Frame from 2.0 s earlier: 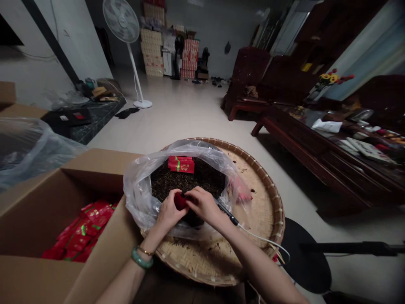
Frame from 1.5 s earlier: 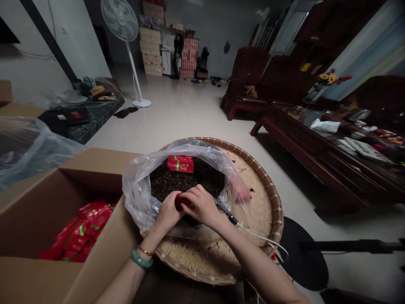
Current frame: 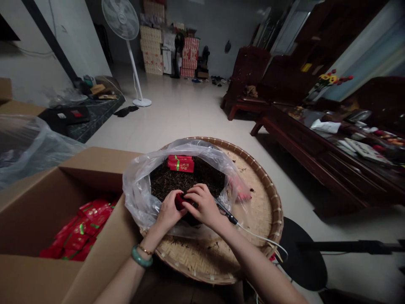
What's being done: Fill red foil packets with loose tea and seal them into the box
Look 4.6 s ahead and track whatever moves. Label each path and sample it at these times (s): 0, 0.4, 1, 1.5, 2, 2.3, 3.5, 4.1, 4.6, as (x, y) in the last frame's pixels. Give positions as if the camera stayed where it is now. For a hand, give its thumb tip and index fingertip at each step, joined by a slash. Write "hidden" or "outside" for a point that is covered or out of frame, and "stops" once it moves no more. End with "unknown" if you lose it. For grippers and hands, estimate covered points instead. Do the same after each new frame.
red foil packet: (180, 202) (186, 197) (192, 197) (193, 206) (191, 214) stops
black handheld heat sealer: (228, 215) (228, 215) (228, 215) (228, 215) (228, 215) (228, 215) (209, 202) stops
left hand: (185, 205)/(183, 194) (188, 208)/(187, 199) (194, 210)/(192, 199) (195, 209)/(195, 200) (197, 214)/(196, 211) (206, 219)/(202, 212) stops
right hand: (184, 204)/(183, 199) (196, 190)/(195, 193) (194, 195)/(195, 189) (193, 195)/(194, 200) (186, 201)/(189, 200) (185, 200)/(190, 203) (208, 209)/(203, 200) (212, 206)/(206, 198) (208, 207)/(204, 201)

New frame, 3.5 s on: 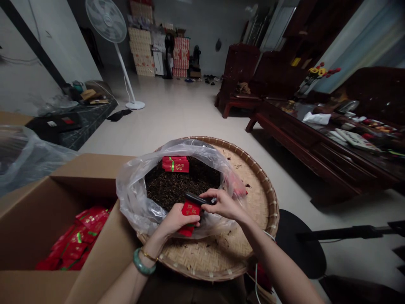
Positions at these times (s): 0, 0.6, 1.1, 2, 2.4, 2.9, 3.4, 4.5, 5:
red foil packet: (189, 217) (189, 215) (188, 216) (191, 212) (189, 212) (24, 235) hidden hidden hidden
red foil packet: (175, 166) (175, 166) (175, 166) (175, 166) (175, 166) (175, 166) (181, 165) (190, 190) (189, 188)
left hand: (202, 218)/(200, 214) (201, 218)/(200, 213) (200, 218)/(199, 213) (202, 220)/(199, 215) (197, 218)/(194, 213) (158, 173)/(156, 165) (178, 171)/(179, 165) (194, 186)/(193, 187) unknown
right hand: (203, 208)/(198, 200) (206, 205)/(201, 197) (203, 206)/(199, 200) (198, 191)/(196, 190) (192, 187)/(193, 194) (199, 185)/(198, 191) (202, 194)/(200, 196) (199, 185)/(195, 174) unknown

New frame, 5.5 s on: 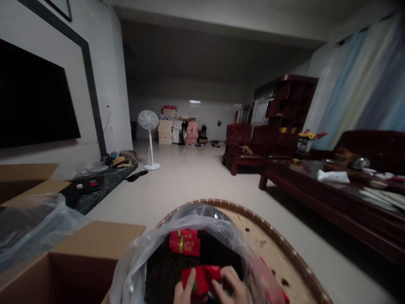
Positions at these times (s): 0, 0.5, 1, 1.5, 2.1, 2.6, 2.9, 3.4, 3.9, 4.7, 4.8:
red foil packet: (201, 279) (207, 282) (199, 290) (186, 296) (177, 288) (175, 288) (172, 287) (173, 289) (178, 291) (178, 296) (178, 297)
handful of loose tea: hidden hidden hidden hidden hidden outside (197, 299) (202, 285) (202, 279) (196, 283) (196, 284)
left hand: (197, 268)/(201, 276) (202, 270)/(206, 267) (186, 271)/(188, 264) outside/(188, 279) (180, 298)/(175, 276) (178, 297)/(172, 277) (177, 295)/(169, 276) (178, 298)/(172, 278) (180, 301)/(176, 278) outside/(182, 280) outside/(182, 280)
right hand: (214, 277)/(216, 286) (213, 280)/(206, 277) (210, 276)/(196, 292) (208, 264)/(193, 284) outside/(187, 303) outside/(188, 298) (199, 285)/(195, 281) (204, 273)/(196, 268) (202, 264)/(197, 262) (190, 265)/(187, 272) (190, 268)/(188, 273)

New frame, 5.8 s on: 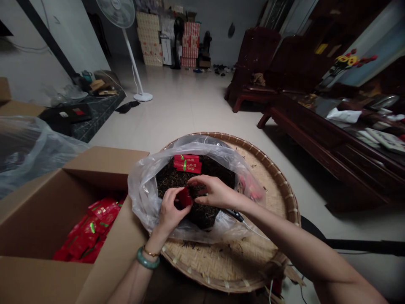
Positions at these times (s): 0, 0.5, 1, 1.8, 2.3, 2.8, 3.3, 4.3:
right hand: (196, 203)/(186, 184) (194, 195)/(190, 193) (191, 198)/(186, 191) (193, 204)/(189, 202) (187, 201)/(187, 193) (188, 198)/(185, 196) (187, 198)/(183, 196) (192, 199)/(189, 199)

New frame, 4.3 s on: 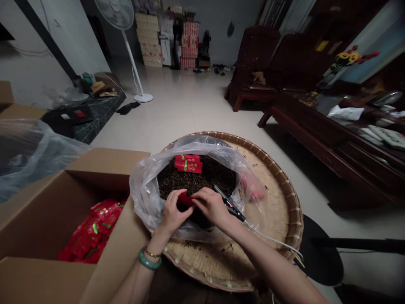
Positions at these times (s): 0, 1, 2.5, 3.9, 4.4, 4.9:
red foil packet: (185, 201) (193, 204) (199, 212) (199, 210) (198, 209) (202, 213)
black handheld heat sealer: (229, 204) (229, 204) hidden (237, 199) (237, 199) (231, 203)
left hand: (190, 203)/(186, 191) (194, 206)/(194, 202) (203, 203)/(201, 205) (210, 211)/(206, 207) (209, 210)/(205, 206) (214, 217)/(208, 213)
right hand: (193, 199)/(190, 199) (203, 201)/(200, 196) (204, 201)/(202, 197) (216, 197)/(216, 190) (222, 199)/(220, 188) (213, 206)/(208, 197)

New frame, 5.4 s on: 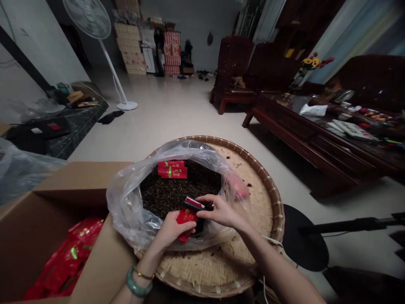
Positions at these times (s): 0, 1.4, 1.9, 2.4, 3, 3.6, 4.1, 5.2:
red foil packet: (185, 224) (187, 217) (190, 225) (74, 227) hidden hidden hidden hidden
red foil packet: (173, 171) (173, 171) (173, 171) (173, 171) (177, 171) (187, 196) (197, 209) (192, 223)
black handheld heat sealer: (203, 207) (212, 202) (210, 206) (208, 211) (210, 206) (217, 207) (225, 208) (225, 208)
left hand: (198, 223)/(193, 221) (197, 223)/(194, 219) (199, 229)/(195, 227) (72, 253)/(98, 203) (175, 176)/(178, 167) (186, 195)/(183, 194) (200, 208)/(196, 207) (182, 211)/(188, 206)
right hand: (199, 212)/(195, 200) (206, 206)/(207, 194) (188, 204)/(193, 210) (209, 186)/(201, 193) (209, 211)/(210, 201) (208, 196)/(207, 183) (208, 201)/(203, 191) (200, 223)/(191, 220)

